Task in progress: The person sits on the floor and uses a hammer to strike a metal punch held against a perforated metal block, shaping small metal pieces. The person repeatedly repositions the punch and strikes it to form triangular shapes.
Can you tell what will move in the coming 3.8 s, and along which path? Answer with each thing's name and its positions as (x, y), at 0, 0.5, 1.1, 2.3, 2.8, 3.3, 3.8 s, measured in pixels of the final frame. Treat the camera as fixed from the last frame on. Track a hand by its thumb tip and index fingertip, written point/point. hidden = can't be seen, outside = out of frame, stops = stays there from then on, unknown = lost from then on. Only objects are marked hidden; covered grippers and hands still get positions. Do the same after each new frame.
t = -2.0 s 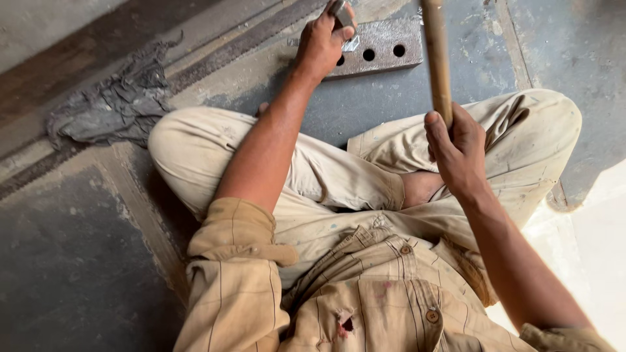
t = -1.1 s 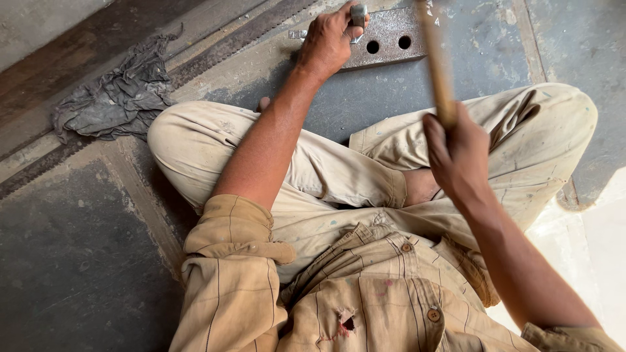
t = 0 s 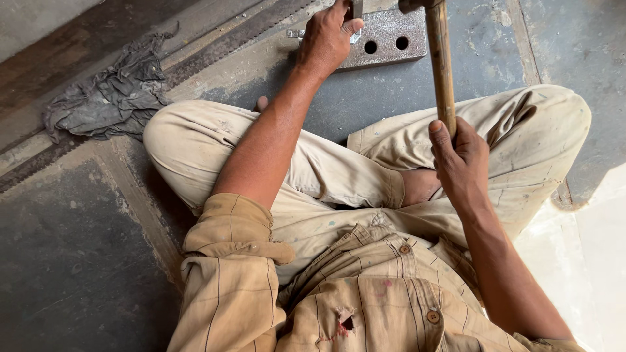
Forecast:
ball-peen hammer with wooden handle: (440, 59) (410, 32) (428, 42) (389, 127) (389, 127) (381, 119) (422, 86)
steel chisel punch: (356, 10) (358, 7) outside outside outside outside outside
thin scored metal strip: (297, 34) (300, 33) (367, 25) outside (357, 4) (349, 3) (362, 5)
left hand: (363, 22)/(354, 1) (368, 22)/outside outside outside outside outside outside
right hand: (435, 121)/(439, 146) (424, 97)/(440, 117) (433, 115)/(432, 129) (377, 26)/(368, 24) (409, 32)/(407, 21) (379, 131)/(393, 112) (427, 132)/(429, 134)

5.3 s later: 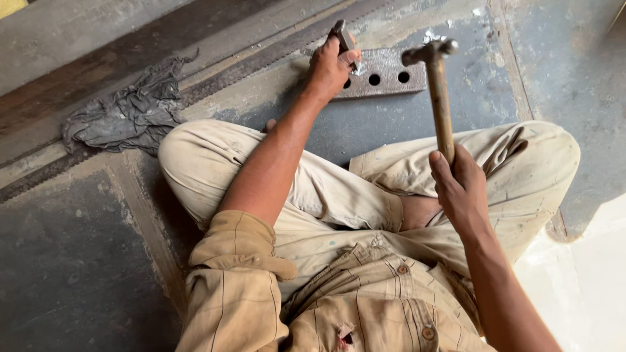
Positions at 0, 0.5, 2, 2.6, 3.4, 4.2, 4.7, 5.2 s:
ball-peen hammer with wooden handle: (439, 98) (488, 95) (456, 93) (430, 83) (524, 89) (457, 83) (407, 81) (451, 97)
steel chisel punch: (346, 42) (359, 51) (361, 43) (351, 46) (363, 47) (355, 45) (363, 51) (353, 48)
thin scored metal strip: (356, 68) (317, 58) (318, 58) (356, 66) (319, 52) (318, 53) (319, 55) (355, 69)
left hand: (358, 48)/(351, 46) (361, 63)/(363, 47) (366, 55)/(364, 39) (365, 41)/(355, 34) (373, 58)/(367, 42) (366, 53)/(361, 43) (368, 60)/(363, 43) (362, 49)/(359, 40)
right hand: (434, 152)/(440, 170) (473, 160)/(467, 168) (445, 153)/(442, 166) (427, 136)/(438, 157) (487, 156)/(482, 160) (448, 145)/(454, 160) (423, 136)/(436, 146) (442, 153)/(445, 170)

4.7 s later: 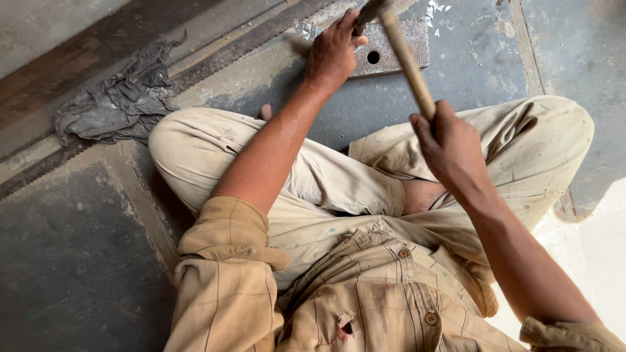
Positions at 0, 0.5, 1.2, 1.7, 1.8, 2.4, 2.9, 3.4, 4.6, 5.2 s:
ball-peen hammer with wooden handle: (404, 57) (452, 72) (430, 55) (522, 65) (556, 94) (460, 62) (407, 56) (457, 62) (391, 97) (379, 166)
steel chisel punch: (357, 25) (345, 22) (350, 20) (351, 28) (354, 27) (346, 23) (352, 25) (344, 21) hidden hidden
thin scored metal strip: (310, 31) (349, 45) (309, 27) (306, 31) (307, 29) (306, 30) (306, 31) (347, 45) (334, 45) (334, 45)
left hand: (363, 35)/(357, 16) (356, 22)/(352, 13) (358, 23)/(353, 15) (357, 28)/(352, 23) (358, 30)/(354, 22) (356, 27)/(351, 18) (359, 33)/(353, 21) (353, 21)/(350, 16) (316, 11)/(323, 10) (303, 34)/(307, 43)
right hand: (422, 116)/(436, 126) (441, 133)/(445, 152) (425, 100)/(442, 119) (478, 127)/(471, 127) (468, 120)/(461, 127) (448, 123)/(452, 139) (418, 119)/(435, 135) (445, 121)/(454, 140) (410, 155)/(404, 165) (394, 204)/(393, 200)

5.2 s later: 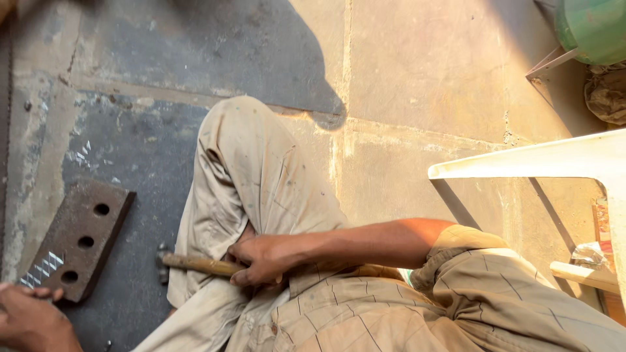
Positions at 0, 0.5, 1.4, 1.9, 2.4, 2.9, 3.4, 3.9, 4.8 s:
ball-peen hammer with wooden handle: (203, 265) (380, 3) (486, 19) (482, 8) outside (444, 41) (360, 190) (363, 184) (363, 184)
left hand: (10, 285)/(26, 282) (37, 265)/(49, 263) (224, 231)/(228, 235) (228, 228)/(232, 231) (236, 227)/(239, 230) (137, 239)/(142, 240) outside outside outside
right hand: (232, 288)/(238, 274) (372, 56)/(371, 56) (473, 41)/(470, 41) (471, 29)/(470, 28) (468, 21)/(466, 26) (430, 80)/(447, 70) (375, 217)/(382, 205) (384, 96)/(388, 89) (290, 50)/(291, 48)

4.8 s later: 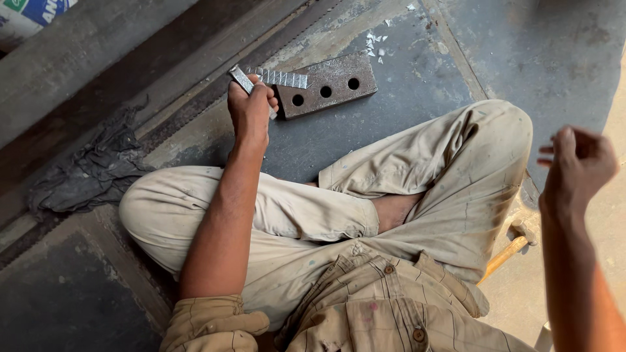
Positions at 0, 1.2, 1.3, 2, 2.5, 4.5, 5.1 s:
ball-peen hammer with wooden handle: (502, 256) (576, 222) (567, 231) (452, 76) (466, 60) (375, 150) (375, 150)
steel chisel punch: (249, 88) (251, 51) (258, 52) (294, 44) (301, 56) hidden hidden
thin scored metal strip: (278, 78) (278, 78) (278, 78) (305, 62) (289, 40) hidden hidden
left hand: (260, 80)/(258, 78) (258, 41)/(258, 37) (265, 45)/(260, 34) (307, 41)/(302, 38) (314, 58)/(307, 54) unknown
right hand: (562, 137)/(562, 136) (562, 218)/(578, 222) (574, 205)/(590, 208) (418, 83)/(414, 83) (418, 87)/(417, 90) (326, 156)/(329, 147) (369, 81)/(368, 77)

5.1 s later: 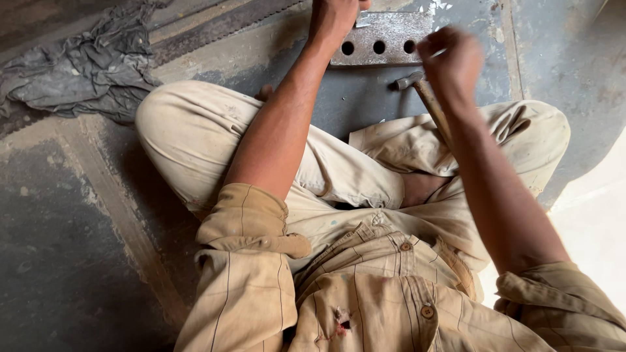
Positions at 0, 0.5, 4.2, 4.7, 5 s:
right hand: (420, 50)/(421, 46) (347, 101)/(348, 98) (382, 60)/(384, 40) (376, 59)/(377, 53) (404, 34)/(403, 27)

